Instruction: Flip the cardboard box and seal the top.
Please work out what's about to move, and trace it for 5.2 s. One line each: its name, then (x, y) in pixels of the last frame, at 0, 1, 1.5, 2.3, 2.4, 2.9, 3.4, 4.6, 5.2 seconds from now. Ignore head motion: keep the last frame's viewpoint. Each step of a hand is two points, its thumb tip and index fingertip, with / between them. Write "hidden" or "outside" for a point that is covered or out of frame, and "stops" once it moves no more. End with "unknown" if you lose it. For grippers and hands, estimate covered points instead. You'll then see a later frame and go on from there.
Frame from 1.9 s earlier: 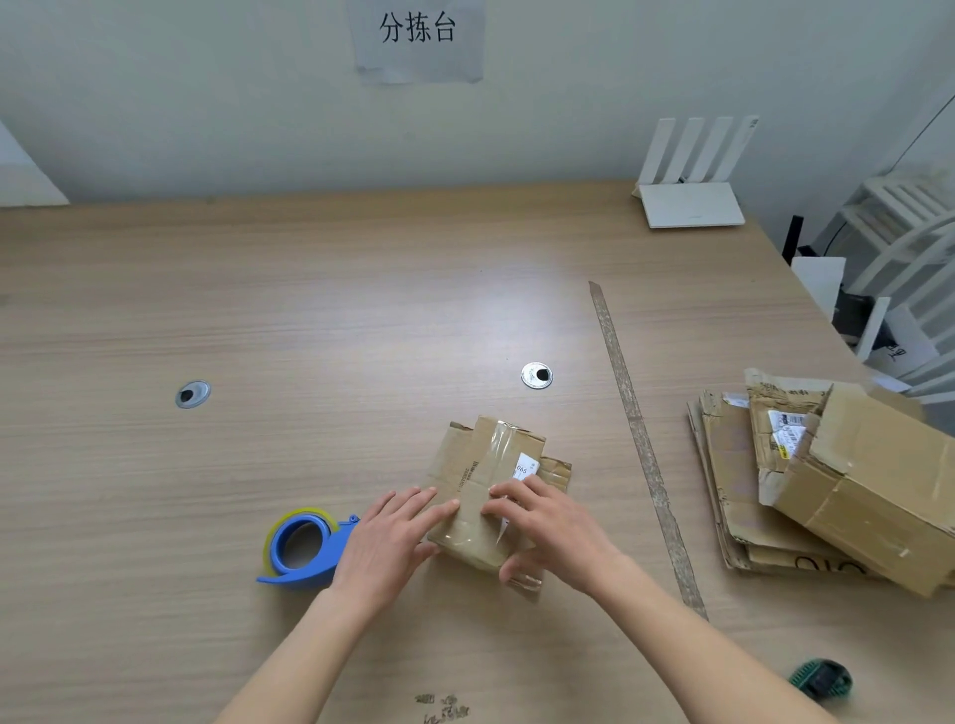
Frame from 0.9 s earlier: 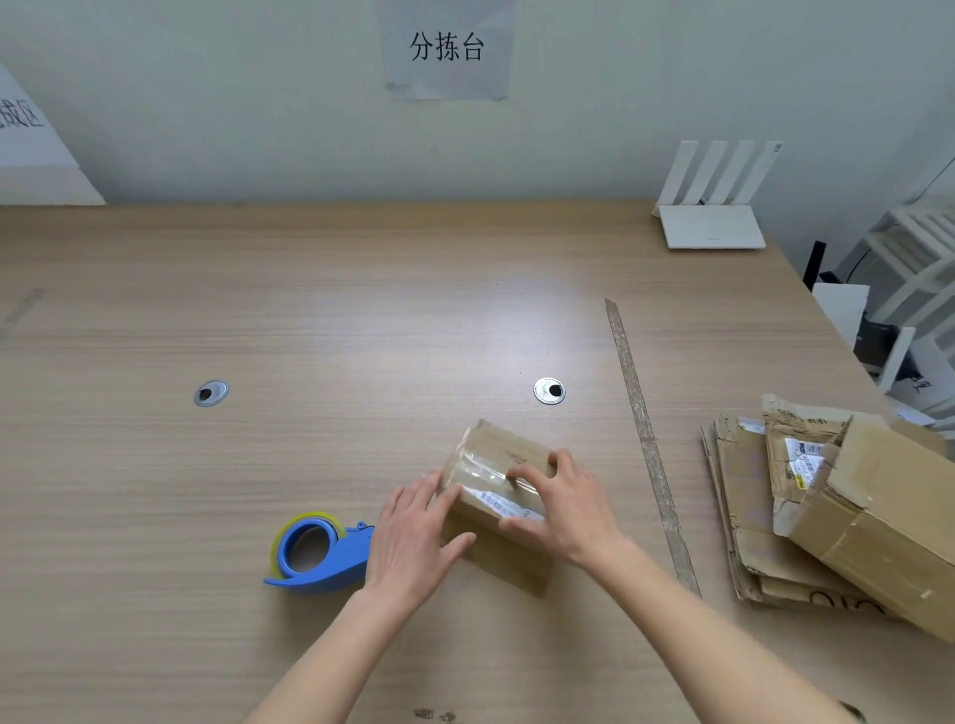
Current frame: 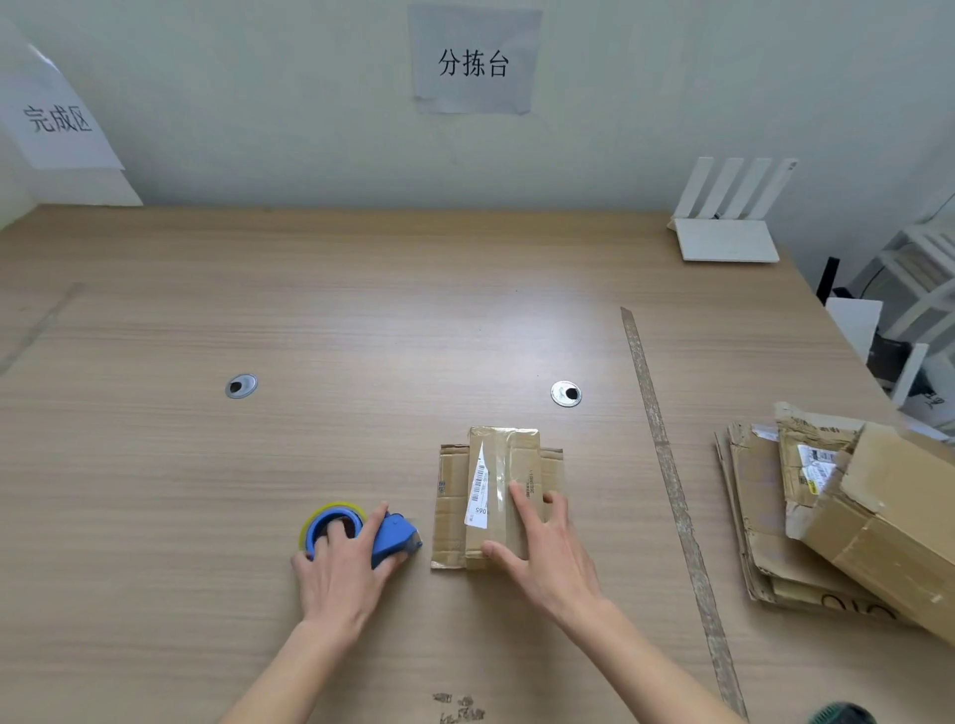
blue tape dispenser: (355, 539) (421, 500) (398, 565) (396, 578) (395, 575) (398, 569) (401, 558) (384, 543) (373, 549)
left hand: (403, 547)/(381, 502) (442, 508)/(445, 440) (428, 546)/(435, 481) (431, 552)/(433, 513) (429, 553)/(432, 511) (433, 546)/(434, 509) (434, 540)/(436, 501) (418, 534)/(427, 491) (406, 532)/(416, 498)
right hand: (485, 540)/(515, 479) (479, 474)/(460, 470) (533, 521)/(520, 523) (558, 563)/(555, 558) (556, 562)/(553, 557) (550, 566)/(547, 564) (554, 562)/(570, 538) (459, 542)/(466, 487) (461, 542)/(467, 488)

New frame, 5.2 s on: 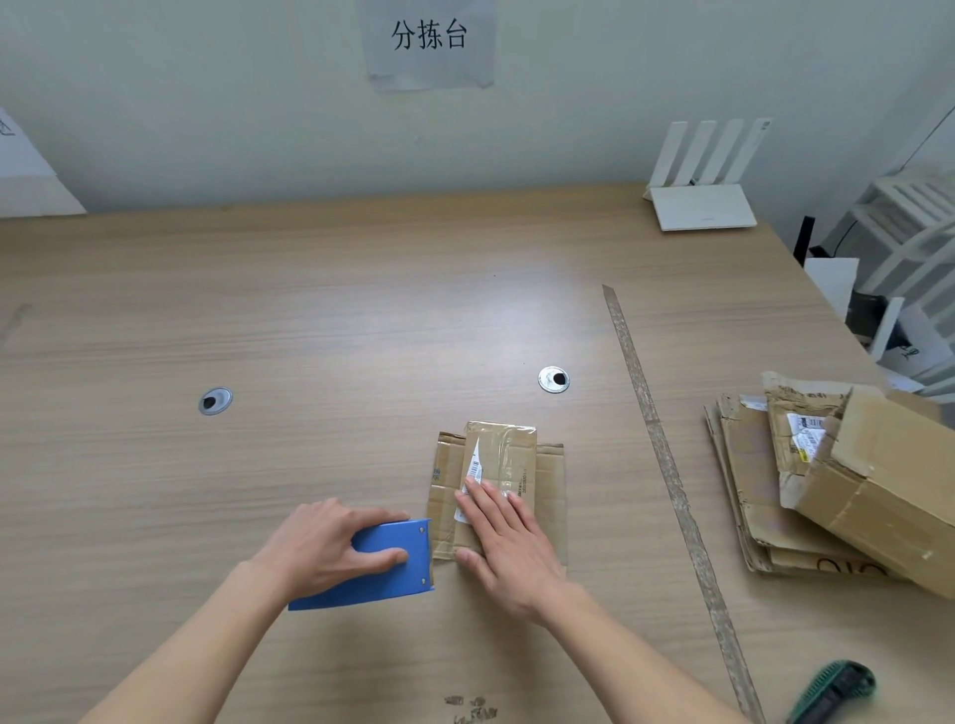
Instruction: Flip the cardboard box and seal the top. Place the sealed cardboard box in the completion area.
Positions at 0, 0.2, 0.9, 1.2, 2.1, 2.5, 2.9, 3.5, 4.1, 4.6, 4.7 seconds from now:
small cardboard box with torn white label: (497, 491) (497, 491) (498, 491) (496, 490) (499, 497) (507, 497) (520, 495) (523, 492) (554, 416) outside outside
blue tape dispenser: (369, 564) (374, 562) (389, 541) (371, 545) (341, 555) (341, 555) (341, 555) (341, 555) (341, 555) hidden hidden
left hand: (401, 545)/(409, 507) (413, 545)/(413, 504) (418, 543)/(408, 518) (401, 544)/(389, 520) (462, 558)/(450, 500) (498, 562)/(488, 503) (492, 560)/(495, 496) (513, 540)/(501, 493) (538, 451)/(497, 405) (657, 90)/(536, 73) (699, 12)/outside
right hand: (459, 545)/(461, 489) (458, 547)/(460, 490) (446, 553)/(457, 502) (432, 571)/(457, 506) (496, 568)/(498, 498) (505, 576)/(501, 504) (527, 582)/(514, 517) (527, 549)/(521, 510) (576, 383)/(571, 388) (752, 76)/(735, 88) (782, 16)/(757, 29)

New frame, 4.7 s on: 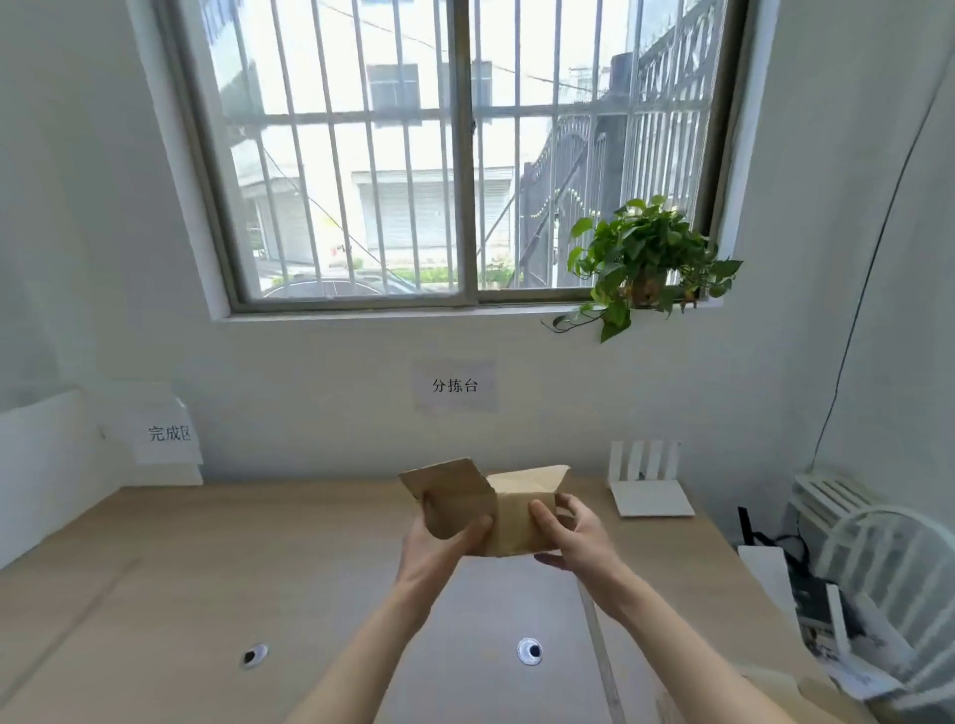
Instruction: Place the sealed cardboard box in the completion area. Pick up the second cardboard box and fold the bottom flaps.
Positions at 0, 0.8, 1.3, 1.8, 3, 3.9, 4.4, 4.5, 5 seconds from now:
small cardboard box with torn white label: (489, 511) (129, 553) outside outside outside outside hidden hidden hidden
left hand: (492, 522)/(465, 493) (206, 560)/(153, 505) outside outside outside outside (39, 526)/(86, 451) (67, 564)/(128, 469) (507, 721)/(537, 564)
right hand: (532, 508)/(539, 499) (237, 573)/(284, 510) outside outside (9, 583)/(33, 551) (25, 520)/(67, 487) (98, 567)/(187, 497) (136, 624)/(246, 543) outside

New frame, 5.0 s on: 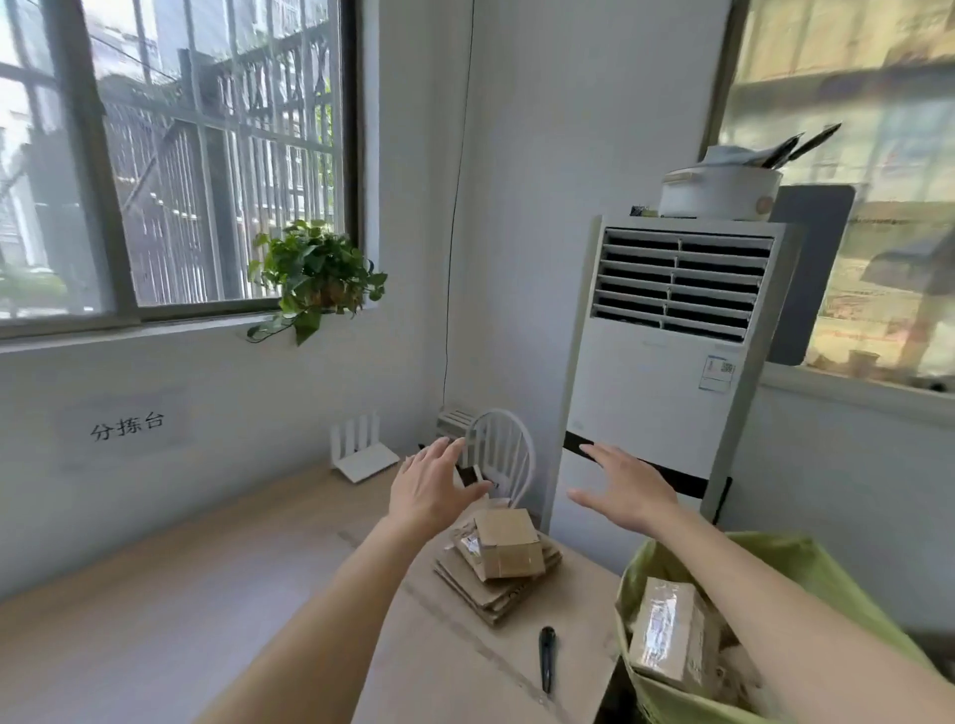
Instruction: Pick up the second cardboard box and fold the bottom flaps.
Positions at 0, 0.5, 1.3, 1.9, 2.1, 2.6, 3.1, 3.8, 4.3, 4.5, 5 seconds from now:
small plain cardboard box: (509, 542) (509, 542) (509, 529) (510, 538) (500, 526) (446, 524) (420, 584) (432, 660) stops
left hand: (492, 478)/(462, 430) (501, 472)/(479, 445) (513, 555)/(484, 548) (510, 559)/(478, 553) (500, 547)/(462, 545) (445, 529)/(383, 526) (423, 595)/(357, 570) (421, 720)/(390, 665) (409, 693)/(385, 668) stops
right hand: (567, 488)/(583, 443) (546, 471)/(552, 440) (508, 527)/(499, 501) (513, 523)/(513, 518) (511, 511)/(511, 507) (461, 512)/(459, 502) (425, 568)/(419, 554) (446, 670)/(435, 631) (439, 667)/(430, 652) (442, 675)/(429, 652) (438, 663)/(425, 637)

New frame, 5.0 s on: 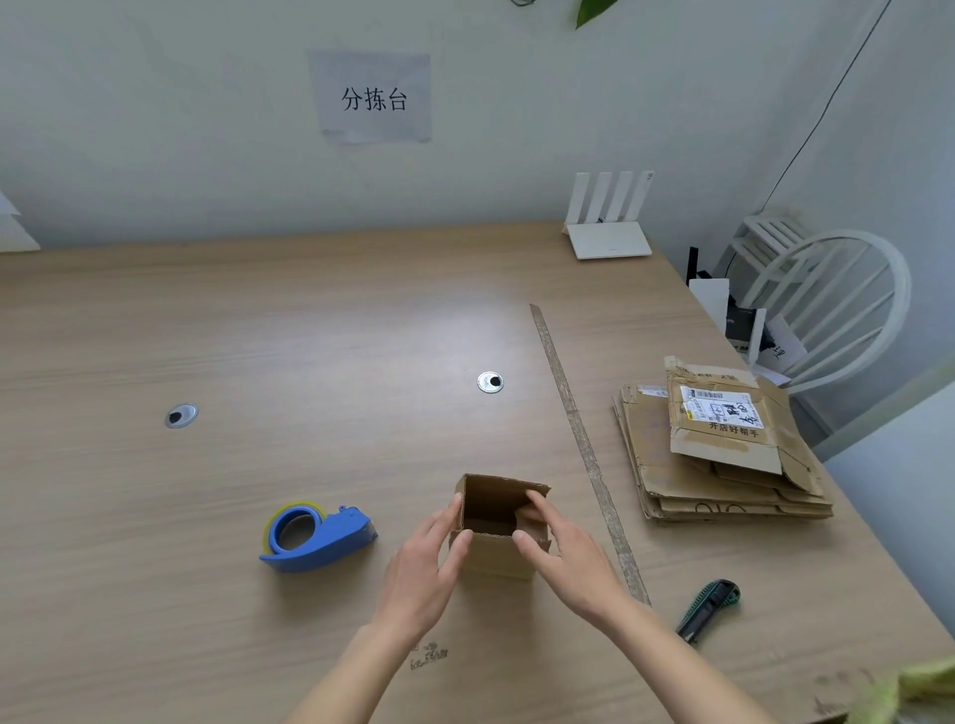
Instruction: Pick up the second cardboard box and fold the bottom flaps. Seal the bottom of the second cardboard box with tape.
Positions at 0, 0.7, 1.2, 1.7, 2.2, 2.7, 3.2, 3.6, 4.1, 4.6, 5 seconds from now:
blue tape dispenser: (316, 537) (316, 537) (316, 537) (317, 536) (388, 505) (449, 508) (447, 517) (458, 509) (466, 504) stops
small plain cardboard box: (501, 525) (500, 525) (481, 510) (472, 516) (484, 517) (531, 513) stops
left hand: (469, 531)/(463, 490) (476, 520)/(464, 471) (468, 531)/(460, 493) (359, 554)/(335, 507) (404, 501)/(397, 458) (473, 506)/(473, 453) (475, 500)/(466, 446) (491, 492)/(481, 443) (501, 489)/(488, 454) stops
right hand: (517, 531)/(527, 485) (533, 521)/(529, 493) (515, 519)/(496, 476) (505, 511)/(495, 477) (506, 513)/(484, 482) (497, 497)/(492, 494) (536, 479)/(538, 487) (544, 486)/(543, 491) (552, 499)/(550, 498) (554, 507)/(553, 504) (536, 501)/(552, 509)

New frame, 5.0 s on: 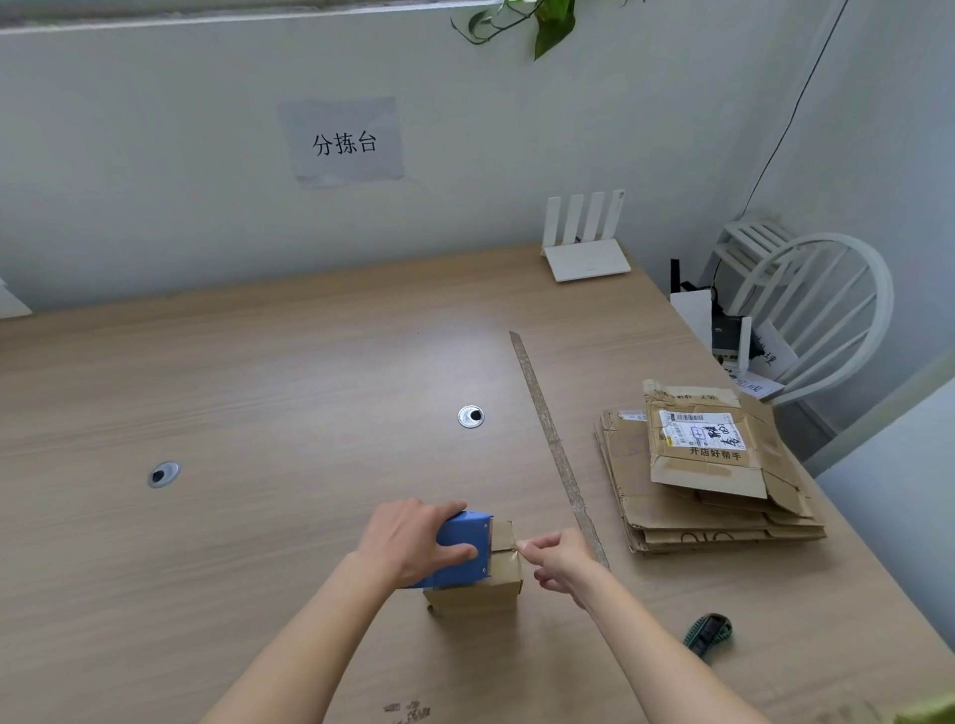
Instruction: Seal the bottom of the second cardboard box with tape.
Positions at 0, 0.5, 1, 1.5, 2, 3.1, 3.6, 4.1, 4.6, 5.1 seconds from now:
blue tape dispenser: (446, 551) (446, 550) (379, 578) (355, 598) (369, 597) (341, 634) (314, 621) (263, 574) (282, 616) (306, 623)
small plain cardboard box: (480, 578) (480, 580) (470, 575) (459, 577) (454, 582) (455, 590) (431, 564) (435, 576) stops
left hand: (474, 540)/(463, 501) (474, 540)/(466, 496) (415, 561)/(415, 522) (391, 574)/(391, 544) (405, 580)/(388, 568) (363, 626)/(360, 570) (341, 613)/(344, 549) (314, 554)/(316, 487) (340, 584)/(349, 507) (348, 597)/(354, 542)
right hand: (512, 545)/(528, 552) (490, 596)/(485, 512) (494, 590)/(481, 520) (507, 579)/(466, 535) (505, 583)/(465, 539) (439, 611)/(484, 546) (423, 575)/(412, 526) (349, 522)/(351, 507) (448, 536)/(446, 538) (521, 587)/(526, 587)

